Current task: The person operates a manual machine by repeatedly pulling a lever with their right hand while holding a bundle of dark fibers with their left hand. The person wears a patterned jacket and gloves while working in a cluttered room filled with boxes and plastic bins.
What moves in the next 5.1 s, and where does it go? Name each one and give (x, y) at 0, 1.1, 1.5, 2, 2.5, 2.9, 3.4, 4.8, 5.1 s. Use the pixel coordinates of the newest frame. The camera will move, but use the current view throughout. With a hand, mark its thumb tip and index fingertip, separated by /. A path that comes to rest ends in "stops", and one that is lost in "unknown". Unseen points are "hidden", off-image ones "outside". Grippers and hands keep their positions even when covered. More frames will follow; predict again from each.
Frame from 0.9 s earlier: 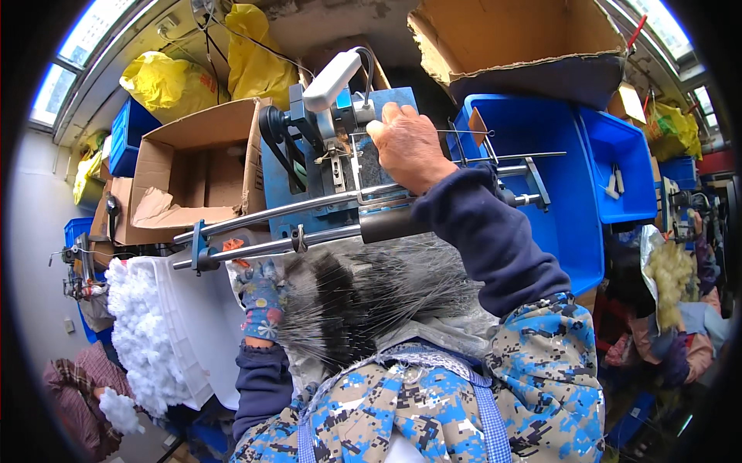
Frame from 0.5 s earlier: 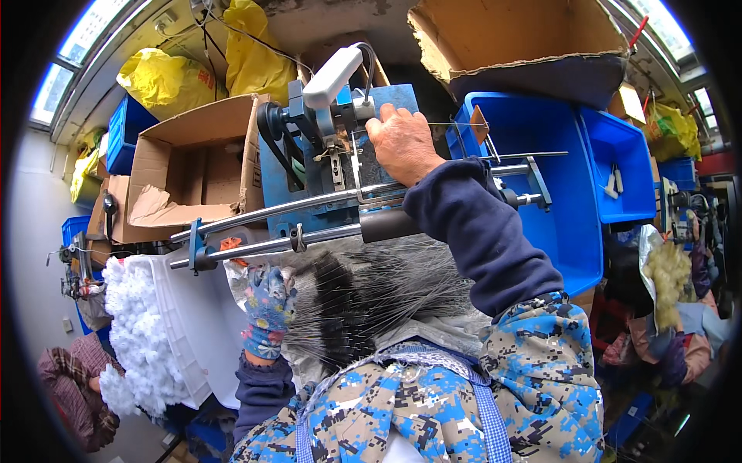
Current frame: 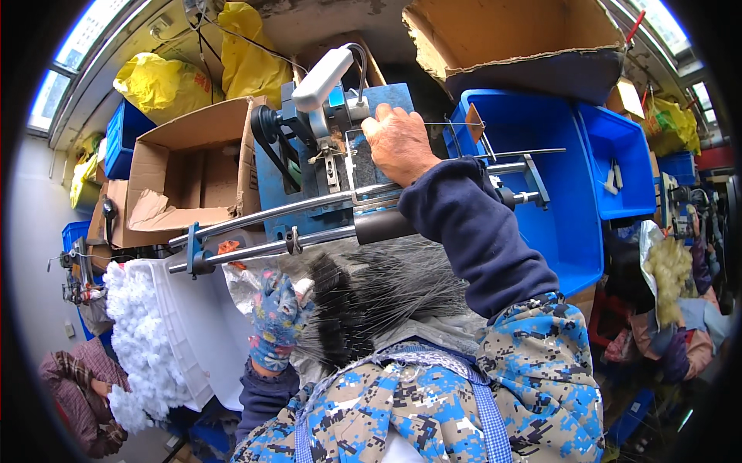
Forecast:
sliding carriage with black grip: (401, 222) (401, 222) (399, 221) (362, 229) (408, 219) (408, 219) (408, 219) (390, 223) (345, 232)
thin wire-stem brush: (429, 124) (416, 120) (408, 123) (381, 125) (418, 122) hidden hidden hidden hidden
thin wire-stem brush: hidden hidden hidden hidden hidden (377, 298) (434, 118) (398, 124) (368, 128)
small bunch of dark bristled wires: (308, 310) (317, 304) (325, 295) (309, 302) (313, 288) (338, 300) (303, 308) (313, 296) (306, 293)
left hand: (305, 303)/(298, 280) (320, 307)/(319, 283) (330, 297)/(329, 279) (315, 304)/(312, 286) (310, 294)/(304, 276) (350, 303)/(348, 285) (303, 307)/(295, 282) (322, 306)/(320, 286) (316, 309)/(308, 290)
right hand: (377, 137)/(374, 132) (375, 136)/(376, 122) (382, 172)/(395, 132) (351, 176)/(365, 137) (427, 138)/(423, 134) (352, 290)/(340, 278) (375, 136)/(371, 133) (372, 171)/(386, 132) (334, 177)/(349, 134)

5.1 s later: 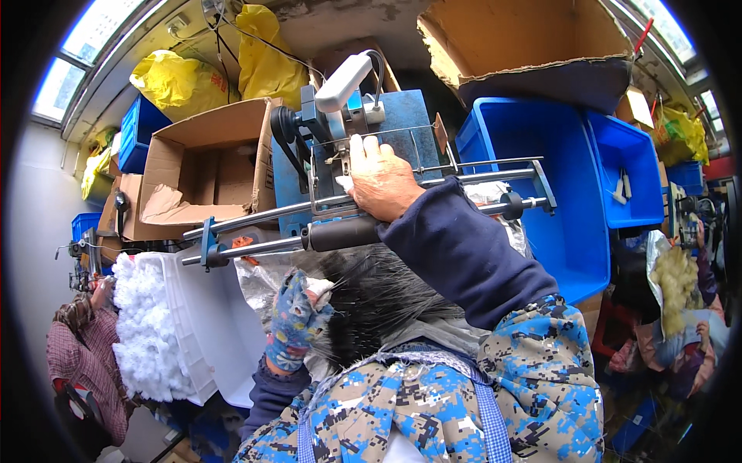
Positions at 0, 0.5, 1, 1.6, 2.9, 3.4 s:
sliding carriage with black grip: (355, 233) (414, 222) stops
thin wire-stem brush: (378, 133) (422, 127) hidden hidden hidden hidden
thin wire-stem brush: hidden (332, 264) (378, 279) (442, 126) (433, 128) (419, 128)
small bunch of dark bristled wires: (315, 292) (312, 277) (350, 295) (332, 303) stops
left hand: (325, 307)/(317, 289) (318, 286)/(319, 280) (350, 302)/(349, 286) (334, 304)/(335, 292) (342, 300)/(343, 289) (338, 305)/(340, 292)
right hand: (345, 180)/(360, 139) (429, 137)/(427, 127) (371, 271)/(359, 263) (389, 137)/(385, 133) (383, 141)/(378, 137) (392, 145)/(397, 130)

